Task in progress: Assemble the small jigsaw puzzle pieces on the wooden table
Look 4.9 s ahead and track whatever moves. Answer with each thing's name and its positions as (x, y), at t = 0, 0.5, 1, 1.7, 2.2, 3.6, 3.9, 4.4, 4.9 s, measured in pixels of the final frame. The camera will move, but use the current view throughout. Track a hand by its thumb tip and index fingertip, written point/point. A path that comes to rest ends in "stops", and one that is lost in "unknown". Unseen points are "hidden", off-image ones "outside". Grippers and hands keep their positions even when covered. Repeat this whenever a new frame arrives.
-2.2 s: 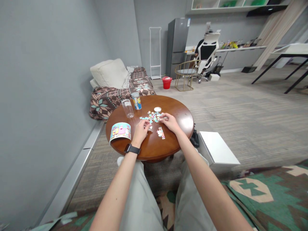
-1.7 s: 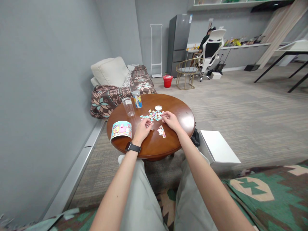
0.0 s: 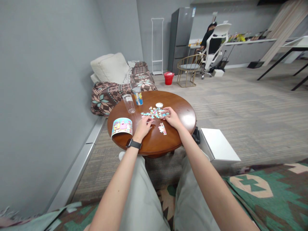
right hand: (164, 117)/(163, 111) (162, 118)/(160, 116) stops

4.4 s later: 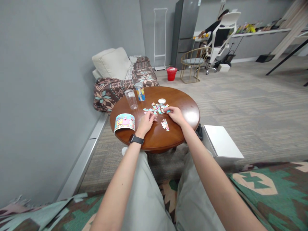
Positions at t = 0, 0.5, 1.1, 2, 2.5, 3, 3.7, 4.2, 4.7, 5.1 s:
left hand: (154, 116)/(155, 118) (154, 117)/(155, 117) (157, 121)/(154, 118) (154, 120)/(154, 116) (153, 119)/(154, 116) (155, 120)/(154, 116) (157, 118)/(159, 117) (151, 119)/(152, 117) (150, 122)/(158, 123) (149, 120)/(154, 120)
right hand: (168, 113)/(164, 112) (165, 110)/(164, 111) (164, 113)/(165, 112) (165, 110)/(166, 109) (168, 112)/(168, 109) (165, 112)/(165, 111) (161, 118)/(157, 119) (173, 112)/(169, 109) (173, 115)/(167, 111) (173, 115)/(169, 112)

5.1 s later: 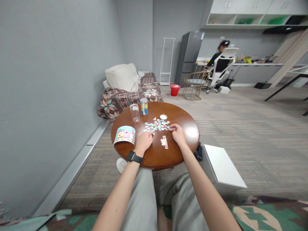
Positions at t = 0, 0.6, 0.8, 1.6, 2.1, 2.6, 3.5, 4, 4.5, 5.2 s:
teal jigsaw puzzle piece: hidden hidden hidden hidden hidden (158, 147) (156, 140) stops
left hand: (149, 135)/(154, 136) (149, 135)/(153, 132) (150, 136)/(153, 131) (146, 130)/(147, 130) (148, 129)/(149, 132) (157, 137)/(158, 140) (154, 138)/(156, 137) (154, 140)/(157, 138) (157, 143)/(158, 139) (156, 142)/(158, 138)

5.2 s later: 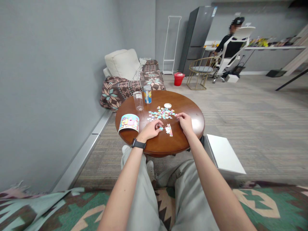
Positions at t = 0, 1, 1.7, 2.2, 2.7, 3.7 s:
teal jigsaw puzzle piece: (161, 128) (155, 124) stops
left hand: (160, 130)/(162, 126) (152, 124)/(156, 122) (145, 122)/(147, 118) (147, 123)/(149, 120) stops
right hand: (179, 118)/(176, 117) (180, 119)/(176, 117) (178, 119)/(175, 114) (173, 121)/(167, 117) (170, 120)/(166, 117) (170, 121)/(167, 120)

